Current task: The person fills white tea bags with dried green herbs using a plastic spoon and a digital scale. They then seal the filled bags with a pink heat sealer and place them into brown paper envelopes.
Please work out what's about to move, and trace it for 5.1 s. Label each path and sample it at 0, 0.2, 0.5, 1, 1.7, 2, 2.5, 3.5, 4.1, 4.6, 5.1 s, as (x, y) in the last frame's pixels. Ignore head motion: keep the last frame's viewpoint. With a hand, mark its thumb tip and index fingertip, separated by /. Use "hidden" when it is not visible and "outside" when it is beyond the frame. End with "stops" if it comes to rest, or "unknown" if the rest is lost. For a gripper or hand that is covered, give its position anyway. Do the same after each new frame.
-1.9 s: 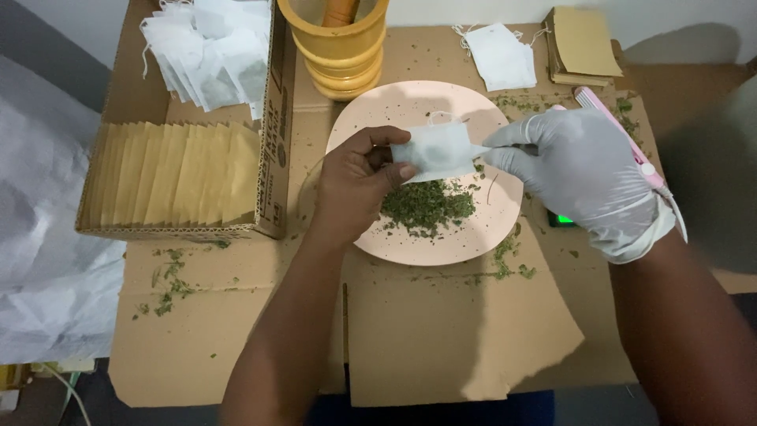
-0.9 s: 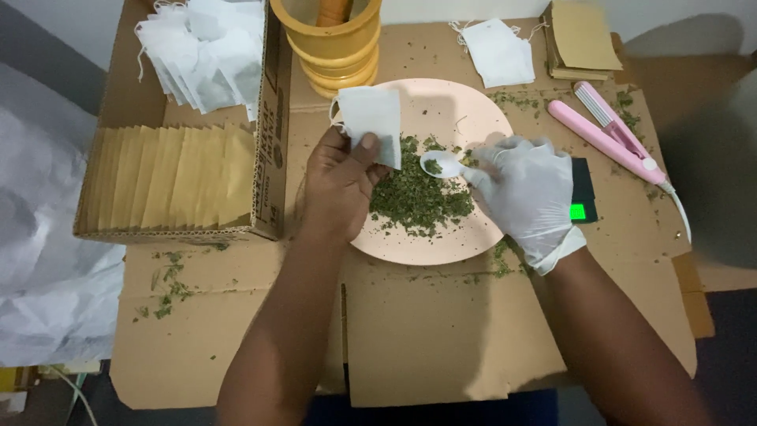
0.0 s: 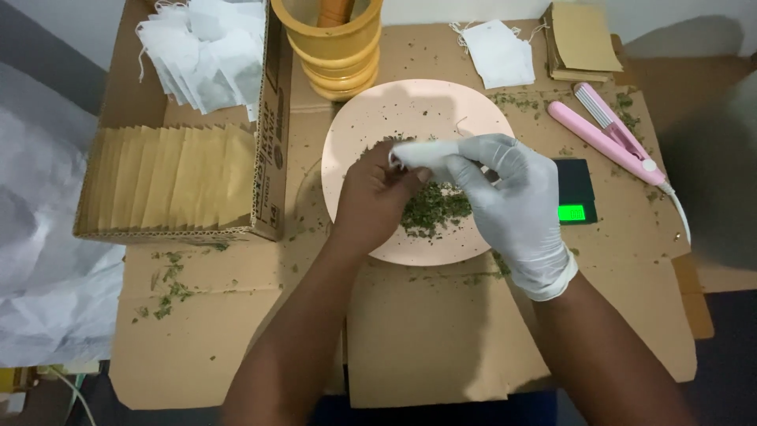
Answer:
left hand: (424, 168)/(422, 146) (426, 177)/(427, 145) (428, 193)/(426, 141) (444, 182)/(435, 143) (431, 176)/(419, 141) stops
right hand: (445, 154)/(449, 147) (432, 156)/(440, 145) (446, 159)/(448, 152) (539, 136)/(527, 120) (615, 173)/(585, 153) (613, 168)/(585, 152) (609, 168)/(583, 155) (607, 168)/(583, 155) (606, 169)/(582, 155) (602, 199)/(607, 146) (598, 205)/(601, 148)

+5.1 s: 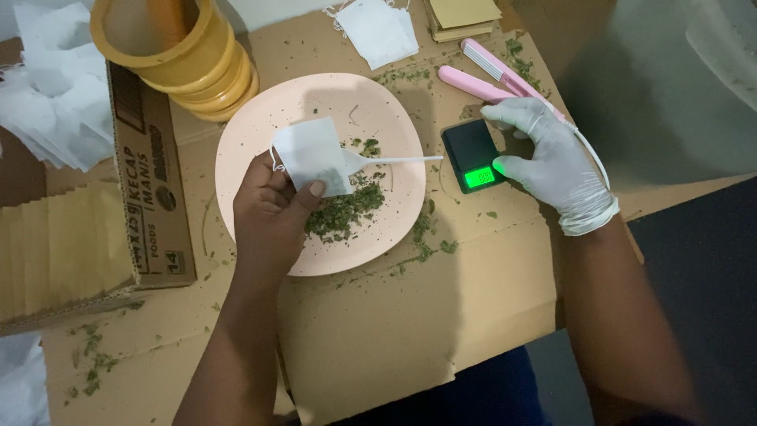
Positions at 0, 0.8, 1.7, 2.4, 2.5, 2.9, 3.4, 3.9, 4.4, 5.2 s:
white herb-filled tea bag: (312, 156) (324, 160) (327, 163) (493, 108) (479, 120) (358, 178) (344, 174) (345, 174) (343, 175) (350, 178)
left hand: (317, 183)/(299, 149) (330, 190)/(306, 144) (337, 192)/(317, 151) (342, 196)/(325, 158) (344, 196)/(332, 162) (368, 212)/(353, 174) (358, 200)/(338, 165) (355, 201)/(337, 165) (350, 204)/(336, 166) (349, 213)/(338, 180)
right hand: (499, 165)/(484, 108) (469, 120)/(452, 81) (359, 175)/(356, 129) (520, 112)/(506, 72) (500, 126)/(497, 80) (392, 183)/(380, 139) (504, 156)/(511, 97) (501, 164)/(503, 114) (496, 163)/(493, 114) (374, 183)/(372, 148)

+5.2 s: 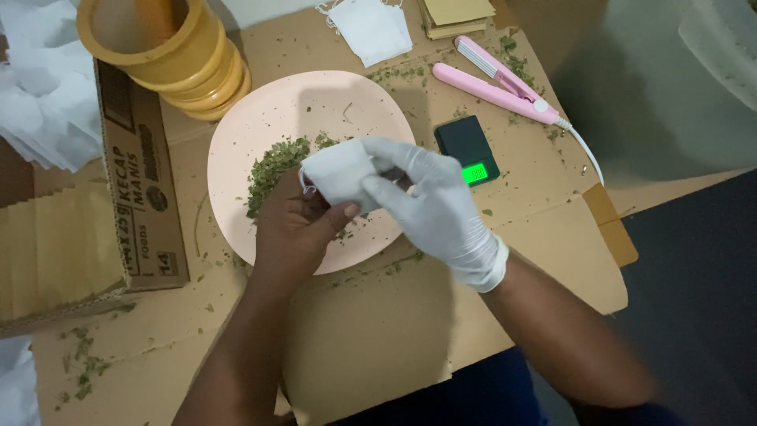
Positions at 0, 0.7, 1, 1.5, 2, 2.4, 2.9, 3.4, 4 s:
white herb-filled tea bag: (343, 176) (483, 118) (481, 118) (381, 174) (360, 184) (349, 191) (356, 189) (414, 147) (470, 125)
left hand: (343, 212)/(331, 179) (350, 205)/(337, 170) (348, 200)/(340, 172) (332, 190)/(339, 176) (338, 192)/(332, 170) (353, 207)/(297, 135) (335, 194)/(315, 153) (341, 202)/(317, 144) (325, 188)/(301, 142)
right hand: (367, 181)/(364, 146) (508, 126)/(481, 104) (500, 122)/(492, 77) (402, 172)/(384, 132) (378, 185)/(371, 142) (364, 193)/(355, 148) (372, 188)/(362, 145) (421, 153)/(418, 111) (483, 119)/(483, 86)

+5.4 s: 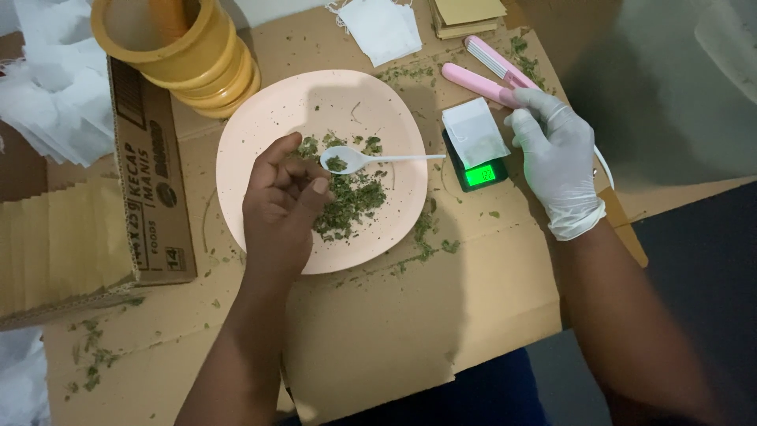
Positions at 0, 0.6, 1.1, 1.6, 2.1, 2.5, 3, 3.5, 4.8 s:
white herb-filled tea bag: (475, 133) (475, 133) (475, 133) (475, 133) (475, 133) (475, 134) (475, 136) (435, 119) (301, 169)
left hand: (321, 182)/(296, 138) (319, 183)/(296, 139) (320, 184)/(296, 139) (322, 183)/(298, 141) (320, 183)/(298, 140) (323, 181)/(301, 139) (322, 183)/(301, 142) (314, 181)/(314, 151) (271, 166)/(270, 158)
right hand: (517, 115)/(512, 89) (516, 115)/(514, 89) (516, 115)/(511, 89) (517, 115)/(512, 89) (517, 114)/(511, 89) (488, 73)/(442, 68) (481, 92)/(449, 103) (454, 90)/(417, 84) (505, 100)/(507, 74)

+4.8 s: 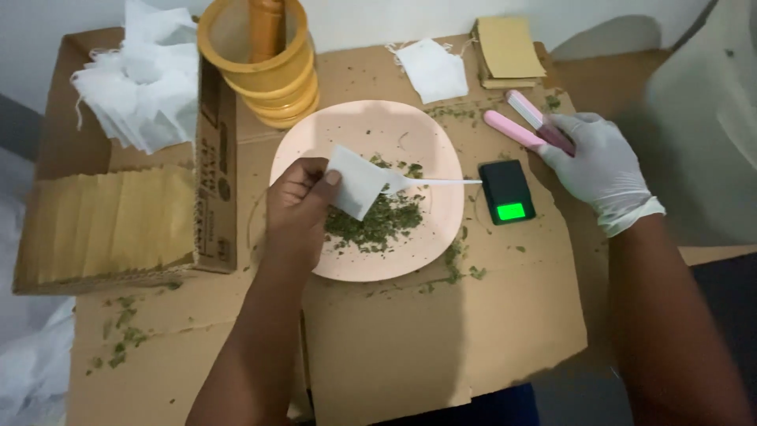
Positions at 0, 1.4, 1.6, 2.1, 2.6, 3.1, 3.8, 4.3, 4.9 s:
pink heat sealer: (538, 130) (398, 174) stops
left hand: (334, 175)/(332, 168) (334, 173)/(339, 169) (339, 176)/(341, 170) (341, 177)/(342, 174) (344, 181)/(346, 170) (360, 197)/(353, 173) (357, 198)/(356, 175) stops
right hand: (541, 148)/(544, 125) (396, 197)/(400, 151) (399, 193)/(408, 153) (400, 191)/(405, 157) (405, 190)/(408, 159) stops

